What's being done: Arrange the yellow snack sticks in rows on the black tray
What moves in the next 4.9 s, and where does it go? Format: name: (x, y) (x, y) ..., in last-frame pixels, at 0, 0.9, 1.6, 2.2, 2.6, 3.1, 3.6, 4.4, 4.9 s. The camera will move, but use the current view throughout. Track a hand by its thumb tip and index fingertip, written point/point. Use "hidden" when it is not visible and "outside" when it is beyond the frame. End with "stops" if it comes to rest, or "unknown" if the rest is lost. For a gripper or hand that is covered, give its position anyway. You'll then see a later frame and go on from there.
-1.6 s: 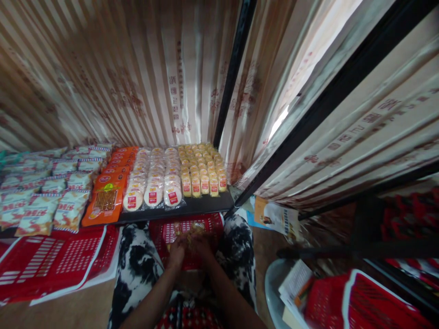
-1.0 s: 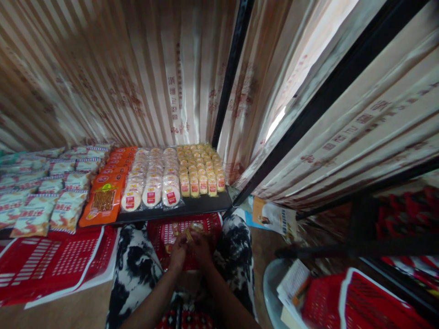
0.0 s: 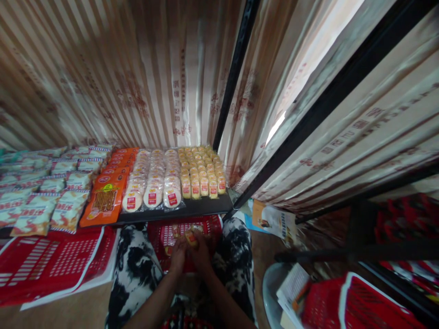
yellow snack stick pack with red label: (191, 239) (189, 241) (194, 239) (201, 230) (207, 225) (214, 208) (222, 200) (226, 193) (227, 192)
left hand: (189, 241)/(187, 241) (189, 240)/(189, 242) (193, 240)/(194, 239) (200, 234)/(198, 231) (209, 229)/(205, 226) (213, 215)/(210, 213) (220, 204)/(216, 203) (222, 199)/(226, 201) (234, 211)/(239, 202)
right hand: (190, 245)/(192, 232) (196, 242)/(193, 234) (201, 241)/(195, 236) (211, 232)/(204, 229) (217, 227)/(210, 223) (218, 221)/(213, 212) (223, 211)/(219, 203) (223, 205)/(222, 198) (223, 205)/(222, 198)

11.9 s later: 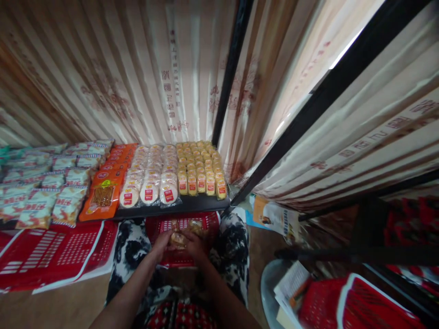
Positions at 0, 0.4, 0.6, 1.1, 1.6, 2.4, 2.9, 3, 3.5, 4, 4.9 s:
yellow snack stick pack with red label: (178, 239) (177, 239) (177, 239) (181, 240) (183, 241) (183, 242) (187, 235) (188, 235) (196, 227) (199, 220) (208, 201)
right hand: (179, 234)/(177, 235) (185, 236)/(182, 235) (185, 234)/(183, 236) (188, 229)/(185, 239) (189, 232)/(186, 235) (188, 242)/(184, 240) (192, 241)/(189, 236) (193, 240)/(190, 235) (200, 234)/(198, 230) (205, 226)/(201, 221) (213, 212)/(212, 201)

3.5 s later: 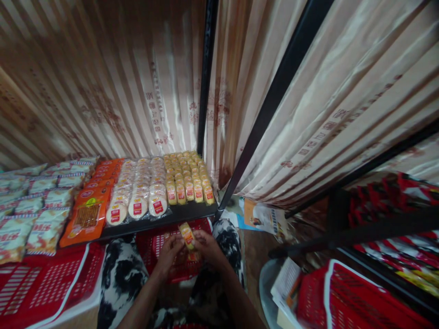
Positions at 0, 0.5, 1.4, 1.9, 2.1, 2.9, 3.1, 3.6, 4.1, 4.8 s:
yellow snack stick pack with red label: (187, 236) (190, 228) (197, 207) (199, 203) (200, 202) (200, 201) stops
left hand: (186, 240)/(185, 240) (189, 230)/(188, 231) (194, 208)/(193, 208) (196, 203)/(196, 204) (196, 203)/(196, 204) (196, 203)/(195, 200) (197, 204)/(196, 204) (198, 204)/(196, 205) (198, 204)/(198, 208) (199, 204)/(198, 208)
right hand: (192, 242)/(189, 238) (196, 233)/(192, 228) (202, 218)/(201, 207) (202, 215)/(203, 203) (203, 215)/(203, 203) (205, 214)/(204, 202) (205, 214)/(204, 203) (205, 213)/(203, 203) (205, 211)/(204, 199) (204, 210)/(204, 199)

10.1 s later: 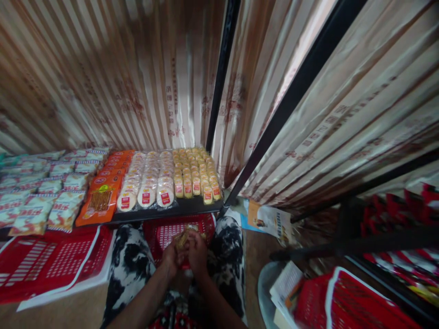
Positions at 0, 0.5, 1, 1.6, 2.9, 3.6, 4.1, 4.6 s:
yellow snack stick pack with red label: (182, 240) (184, 239) (185, 237) (188, 238) (191, 233) (194, 226) (196, 212) (197, 199)
left hand: (183, 239)/(186, 238) (183, 238)/(186, 240) (185, 236)/(186, 238) (187, 239)/(186, 238) (185, 233)/(186, 232) (188, 231)/(190, 224) (189, 219)/(192, 208) (189, 207)/(192, 198)
right hand: (193, 238)/(188, 233) (188, 239)/(184, 236) (186, 242)/(184, 240) (193, 243)/(190, 235) (197, 237)/(195, 229) (201, 231)/(198, 222) (202, 218)/(201, 208) (201, 210)/(202, 198)

